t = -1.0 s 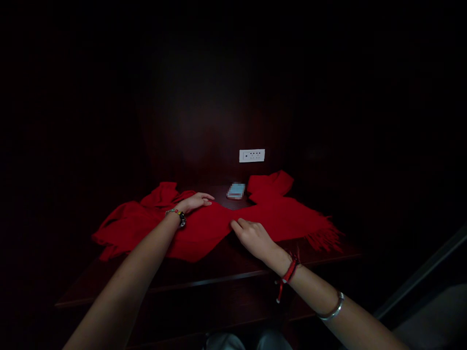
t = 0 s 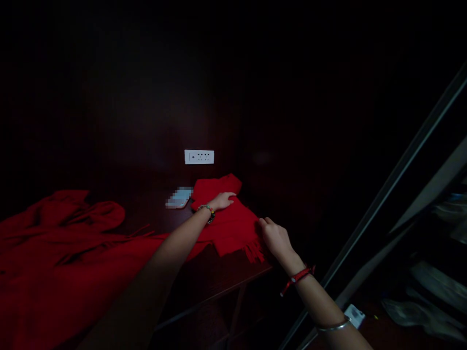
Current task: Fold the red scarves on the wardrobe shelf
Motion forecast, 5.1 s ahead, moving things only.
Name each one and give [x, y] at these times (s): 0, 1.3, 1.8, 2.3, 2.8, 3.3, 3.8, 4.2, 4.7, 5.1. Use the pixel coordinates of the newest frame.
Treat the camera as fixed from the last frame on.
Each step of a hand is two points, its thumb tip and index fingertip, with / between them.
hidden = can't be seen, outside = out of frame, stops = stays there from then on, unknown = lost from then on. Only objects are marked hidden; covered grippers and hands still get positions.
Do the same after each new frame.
long red fringed scarf: [208, 234] [186, 250] [157, 262] [141, 262] [139, 272] [142, 273] [155, 257] [162, 253] [167, 253] [169, 252]
left hand: [233, 202]/[238, 195] [162, 268]/[185, 245] [86, 291]/[90, 251] [22, 249]/[43, 240] outside/[7, 294] [60, 310]/[80, 300] [131, 286]/[165, 275] [131, 280]/[152, 284] [158, 271]/[159, 269] [158, 271]/[156, 271]
right hand: [265, 228]/[261, 227] [270, 232]/[263, 225] [193, 264]/[186, 245] [201, 249]/[199, 249] [200, 250]/[201, 252] [200, 266]/[198, 265] [190, 277]/[189, 269] [184, 268]/[180, 264] [185, 261]/[183, 265] [205, 257]/[200, 255]

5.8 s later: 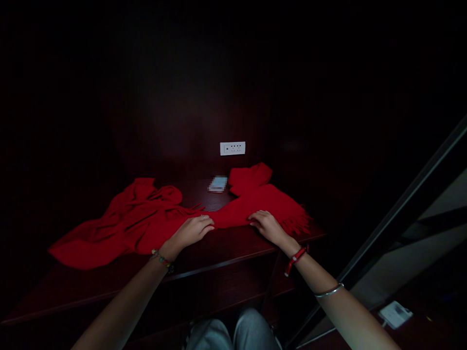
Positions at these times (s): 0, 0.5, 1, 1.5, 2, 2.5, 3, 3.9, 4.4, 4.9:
long red fringed scarf: [220, 218] [215, 214] [214, 215] [212, 216] [211, 216] [212, 218] [214, 217] [220, 220] [221, 224] [220, 225]
left hand: [213, 227]/[213, 229] [240, 225]/[241, 223] [238, 222]/[239, 221] [237, 225]/[237, 224] [237, 223]/[237, 223] [238, 232]/[237, 232] [242, 233]/[241, 232] [238, 222]/[247, 219] [222, 207]/[222, 205] [226, 207]/[228, 208]
right hand: [251, 222]/[248, 221] [253, 222]/[249, 215] [257, 220]/[255, 221] [257, 223]/[254, 218] [264, 220]/[258, 220] [264, 227]/[260, 225] [257, 231]/[253, 231] [258, 229]/[250, 230] stops

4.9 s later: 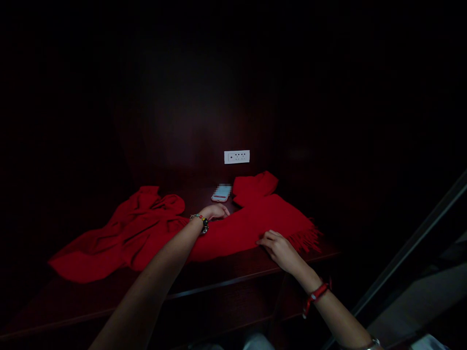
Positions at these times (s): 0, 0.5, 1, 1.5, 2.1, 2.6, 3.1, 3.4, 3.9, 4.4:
long red fringed scarf: [223, 237] [223, 238] [224, 237] [224, 236] [224, 228] [225, 230] stops
left hand: [229, 219]/[231, 219] [233, 223]/[230, 224] [226, 216]/[226, 217] [227, 218]/[221, 219] [231, 255]/[233, 248] [222, 243]/[227, 242] [225, 246]/[226, 247] [225, 246]/[226, 247] [224, 247]/[225, 249] [226, 238]/[229, 237]
right hand: [264, 244]/[254, 244] [264, 244]/[254, 244] [264, 243]/[255, 244] [264, 244]/[255, 244] [262, 244]/[257, 243] [239, 248]/[236, 240] [242, 243]/[239, 242] [238, 247]/[235, 244] [236, 251]/[236, 248] [237, 251]/[233, 250]

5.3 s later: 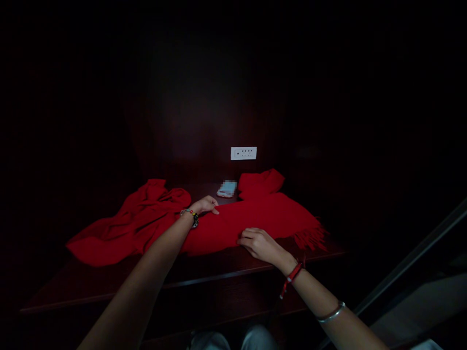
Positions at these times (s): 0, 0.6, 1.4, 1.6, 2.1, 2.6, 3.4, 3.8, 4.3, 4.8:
long red fringed scarf: [230, 225] [229, 228] [220, 225] [219, 225] [217, 228] [216, 224] [214, 229] stops
left hand: [222, 215]/[219, 211] [220, 216]/[217, 214] [203, 221]/[206, 221] [206, 220]/[205, 220] [199, 224]/[203, 224] [192, 213]/[194, 214] [196, 218]/[194, 216] [201, 256]/[203, 243] [193, 234]/[201, 234] [188, 243]/[193, 236]
right hand: [243, 244]/[239, 247] [244, 243]/[240, 245] [217, 250]/[217, 251] [218, 250]/[218, 252] [219, 250]/[219, 253] [221, 252]/[221, 254] [222, 250]/[219, 253] [220, 251]/[217, 253] [222, 246]/[218, 247] [222, 245]/[219, 246]

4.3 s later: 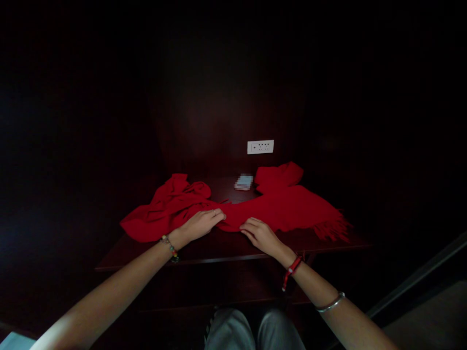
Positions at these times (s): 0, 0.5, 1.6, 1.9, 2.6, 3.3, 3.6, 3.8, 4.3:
left hand: [215, 220]/[223, 221] [211, 227]/[215, 222] [201, 224]/[202, 226] [201, 237]/[199, 234] [194, 221]/[197, 220] [191, 226]/[193, 228] [193, 226]/[192, 228] [188, 249]/[190, 240] [119, 201]/[121, 200]
right hand: [242, 231]/[239, 232] [243, 230]/[239, 231] [247, 223]/[242, 225] [247, 224]/[242, 225] [246, 226]/[241, 227] [251, 220]/[246, 221] [252, 219]/[248, 220] [252, 220]/[247, 220] [250, 224]/[246, 224]

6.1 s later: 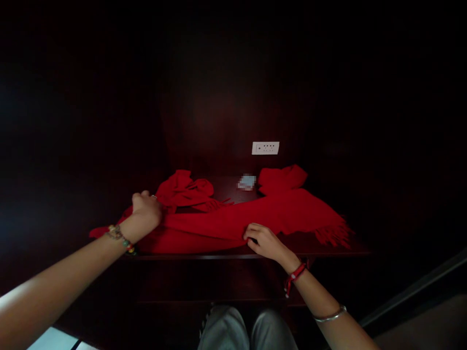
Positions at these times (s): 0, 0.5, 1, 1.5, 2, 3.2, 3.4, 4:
right hand: [250, 238]/[245, 243] [251, 237]/[245, 241] [247, 238]/[241, 239] [247, 239]/[241, 240] [247, 239]/[242, 240] [246, 240]/[239, 241] [246, 240]/[239, 242] [255, 235]/[245, 229]

